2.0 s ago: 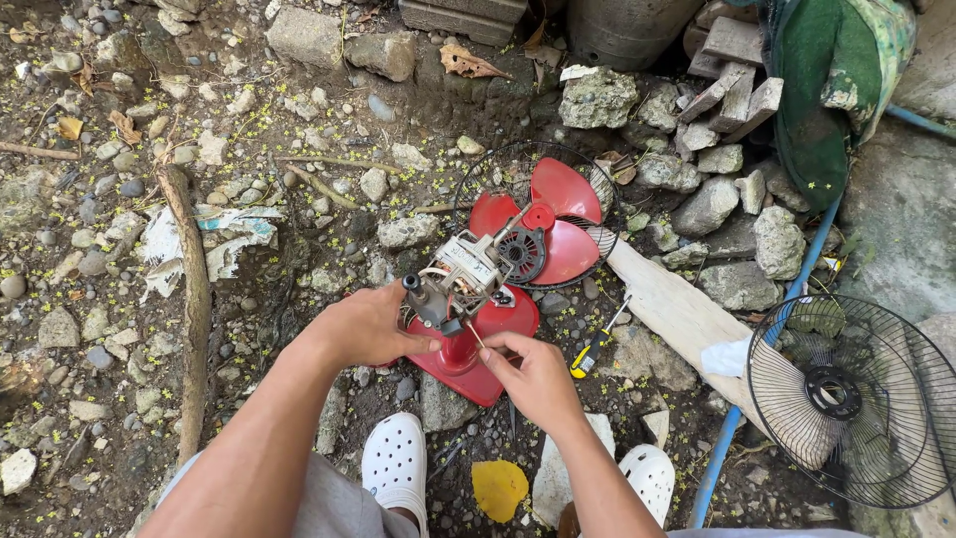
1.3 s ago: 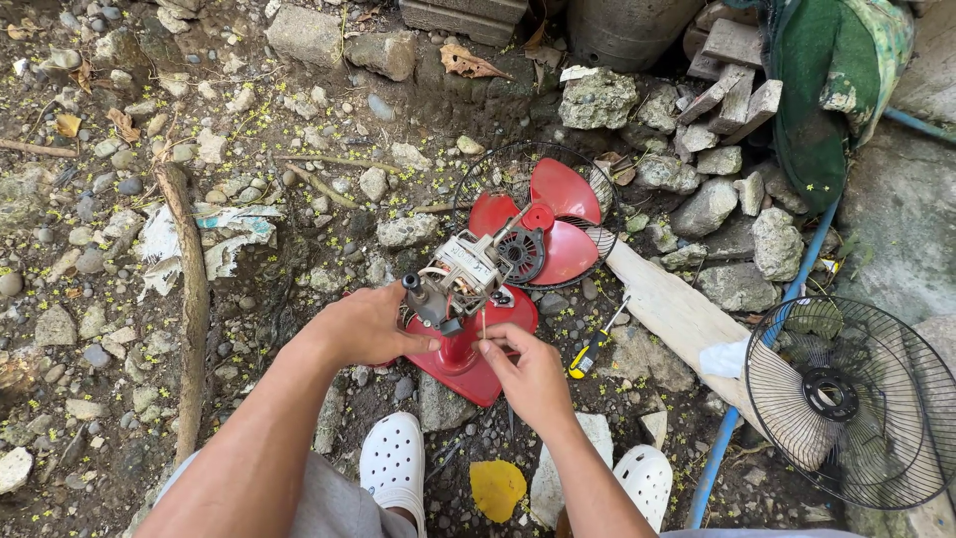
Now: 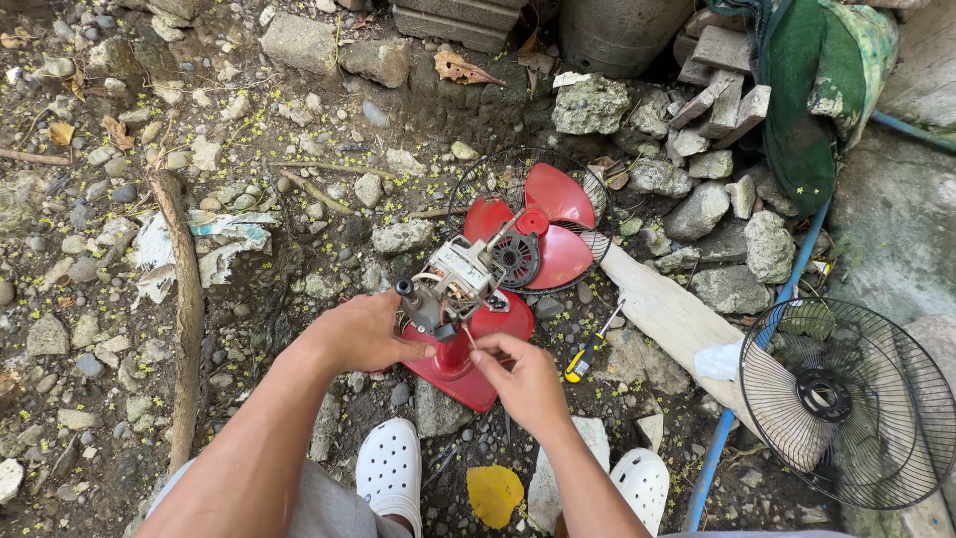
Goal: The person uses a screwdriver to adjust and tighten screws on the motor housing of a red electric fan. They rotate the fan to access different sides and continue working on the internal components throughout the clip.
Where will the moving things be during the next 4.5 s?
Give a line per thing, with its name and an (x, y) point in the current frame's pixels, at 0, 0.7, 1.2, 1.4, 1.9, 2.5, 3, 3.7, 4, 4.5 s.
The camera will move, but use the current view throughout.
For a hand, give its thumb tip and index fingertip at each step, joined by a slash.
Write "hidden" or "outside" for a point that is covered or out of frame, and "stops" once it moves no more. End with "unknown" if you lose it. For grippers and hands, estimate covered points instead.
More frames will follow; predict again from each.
red fan stand with exposed motor: (459, 315) (458, 317) (457, 328) (457, 328) (457, 328) (460, 322) (458, 319) (459, 322) (453, 323) (433, 340)
thin cotton swab: (469, 335) (492, 334) (470, 377) (474, 367) (492, 340) (465, 343) (474, 337) (476, 344) stops
left hand: (430, 357)/(387, 316) (412, 360)/(396, 333) (452, 385)/(438, 385) (443, 378)/(435, 389) (400, 391)/(390, 319) (421, 357)/(400, 299) (424, 354)/(403, 298) (424, 356)/(402, 296) (419, 358)/(395, 287) (412, 355)/(404, 280)
right hand: (479, 354)/(478, 348) (494, 351)/(491, 345) (486, 383)/(482, 381) (498, 375)/(493, 376) (506, 357)/(503, 361) (479, 363)/(478, 366) (486, 350)/(482, 345) (487, 355)/(482, 362) (492, 350)/(487, 355) (494, 348)/(489, 352)

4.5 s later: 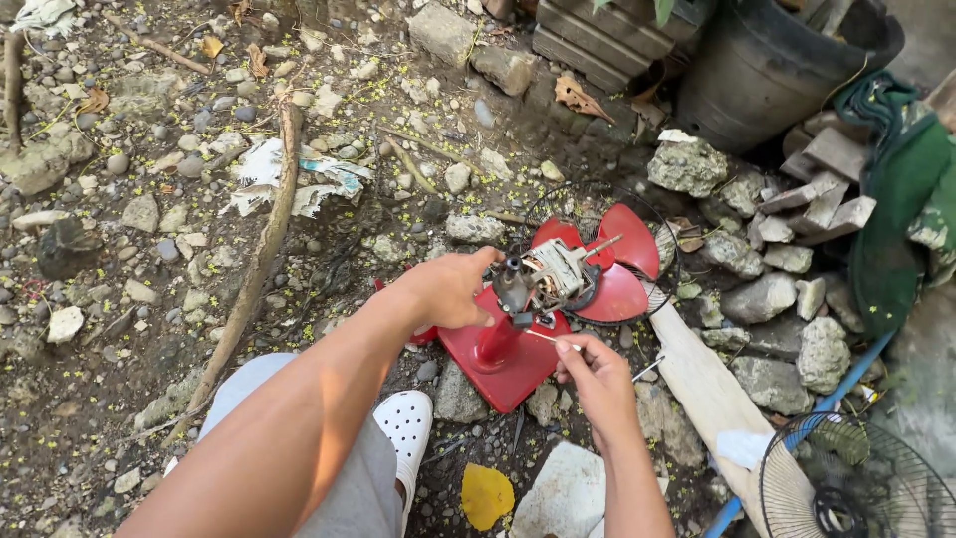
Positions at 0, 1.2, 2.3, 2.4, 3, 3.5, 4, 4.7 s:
thin cotton swab: (547, 338) (547, 317) (534, 329) (531, 333) (515, 340) (494, 334) (500, 338) (479, 344)
left hand: (487, 325)/(497, 256) (482, 319)/(490, 256) (483, 321)/(483, 264) (483, 322)/(483, 264) (478, 317)/(491, 258) (475, 308)/(488, 262) (460, 297)/(479, 269) (449, 315)/(458, 309)
right hand: (560, 344)/(551, 346) (552, 339)/(549, 343) (533, 348)/(537, 337) (535, 346)/(537, 336) (508, 359)/(500, 363) (484, 344)/(476, 351) (486, 345)/(477, 353) (463, 354)/(457, 358)

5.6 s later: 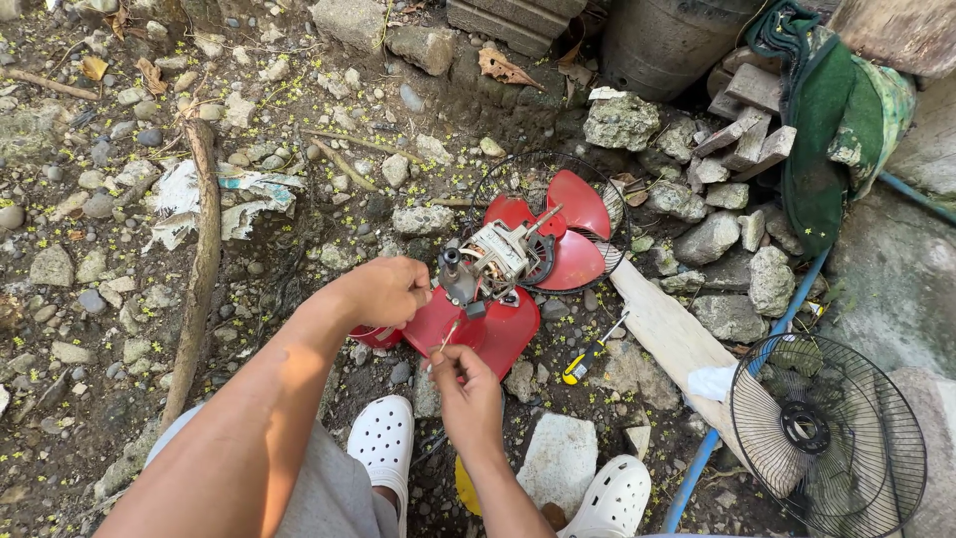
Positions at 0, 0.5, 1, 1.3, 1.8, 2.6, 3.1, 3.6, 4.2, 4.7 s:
thin cotton swab: (447, 339) (448, 327) (461, 322) (461, 324) (461, 331) (467, 330) (476, 328) (484, 335) stops
left hand: (424, 298)/(419, 305) (422, 321)/(421, 277) (429, 304)/(438, 254) (430, 303)/(439, 259) (430, 299)/(439, 256) (443, 304)/(456, 249) (457, 303)/(449, 258) (461, 305)/(450, 258) stops
right hand: (435, 356)/(429, 358) (440, 343)/(436, 345) (453, 332)/(443, 335) (458, 333)/(446, 333) (458, 340)/(441, 340) (465, 349)/(454, 351) (477, 349)/(467, 350) (490, 350)/(480, 351) (500, 348)/(490, 350) (498, 349)/(492, 351)

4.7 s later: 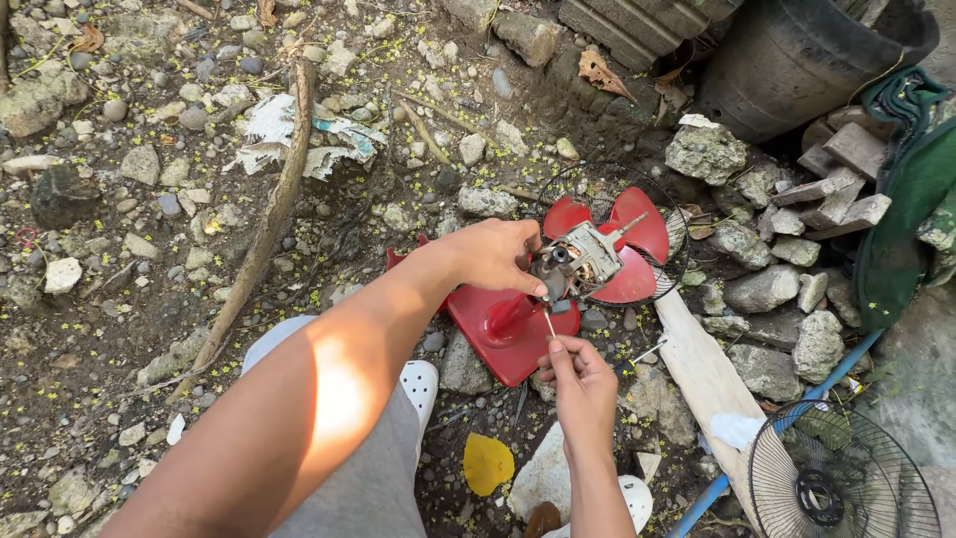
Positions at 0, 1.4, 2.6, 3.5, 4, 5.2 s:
thin cotton swab: (550, 326) (549, 318) (538, 315) stops
left hand: (539, 298)/(531, 251) (533, 278)/(532, 254) stops
right hand: (556, 347)/(547, 347) (549, 335)/(543, 335) (531, 331)/(528, 331) stops

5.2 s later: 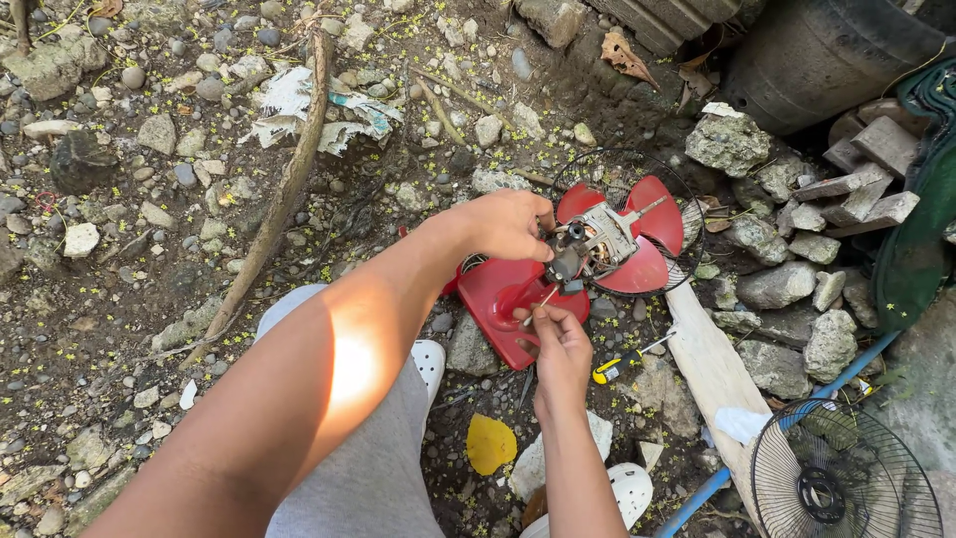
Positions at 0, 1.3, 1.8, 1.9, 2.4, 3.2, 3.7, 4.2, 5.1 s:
thin cotton swab: (542, 303) (561, 315) (590, 313) (599, 314) hidden hidden hidden (617, 210) (617, 208)
left hand: (544, 260)/(545, 234) (550, 274)/(547, 235) (547, 288)/(565, 211) (548, 292)/(564, 222) (564, 310)/(569, 193) (570, 325)/(519, 239) (565, 268)/(546, 226) (565, 254)/(553, 232) (569, 308)/(529, 233)
right hand: (540, 310)/(532, 310) (567, 331)/(561, 333) (594, 330)/(587, 331) (597, 332)/(592, 329) (604, 305)/(602, 285) (647, 220)/(617, 231) (647, 206)/(622, 223) stops

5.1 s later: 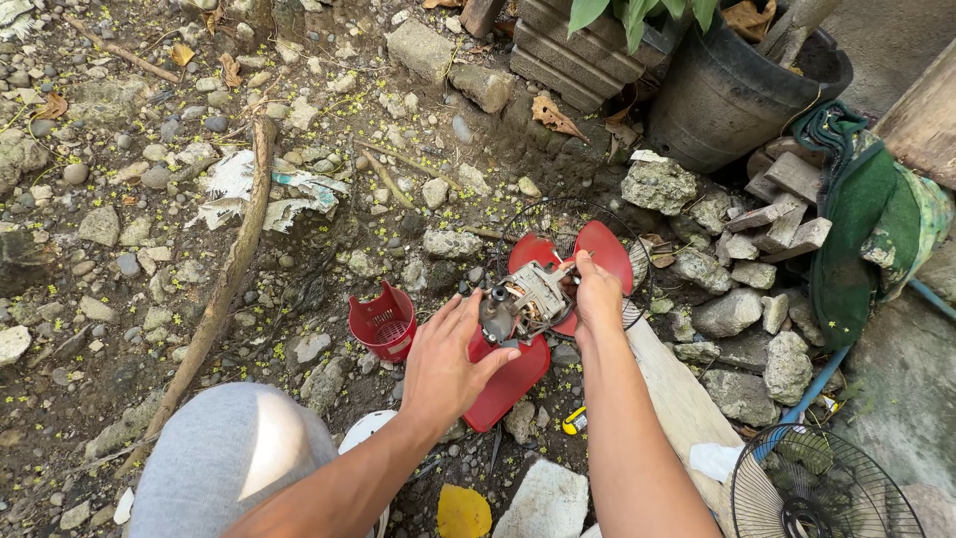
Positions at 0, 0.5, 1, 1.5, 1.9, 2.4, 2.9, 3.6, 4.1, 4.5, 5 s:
red fan stand with exposed motor: (508, 330) (509, 330) (501, 331) (497, 345) (501, 346) (490, 344) (502, 345) (499, 342) (508, 347) (505, 354) (506, 382)
left hand: (517, 359)/(474, 290) (506, 354)/(472, 289) (455, 360)/(458, 307) (480, 372)/(480, 346) (503, 361)/(489, 332) (496, 352)/(492, 327) (507, 348)/(493, 321) (503, 351)/(492, 313) (529, 365)/(496, 286) (540, 350)/(519, 289) (542, 358)/(528, 300)
right hand: (585, 252)/(564, 265) (581, 251)/(561, 266) (496, 361)/(529, 332) (480, 351)/(510, 330) (502, 354)/(515, 338) (478, 357)/(489, 332) (485, 356)/(494, 324) (489, 357)/(500, 327) (495, 356)/(511, 331) (498, 360)/(514, 333) (567, 371)/(551, 353)

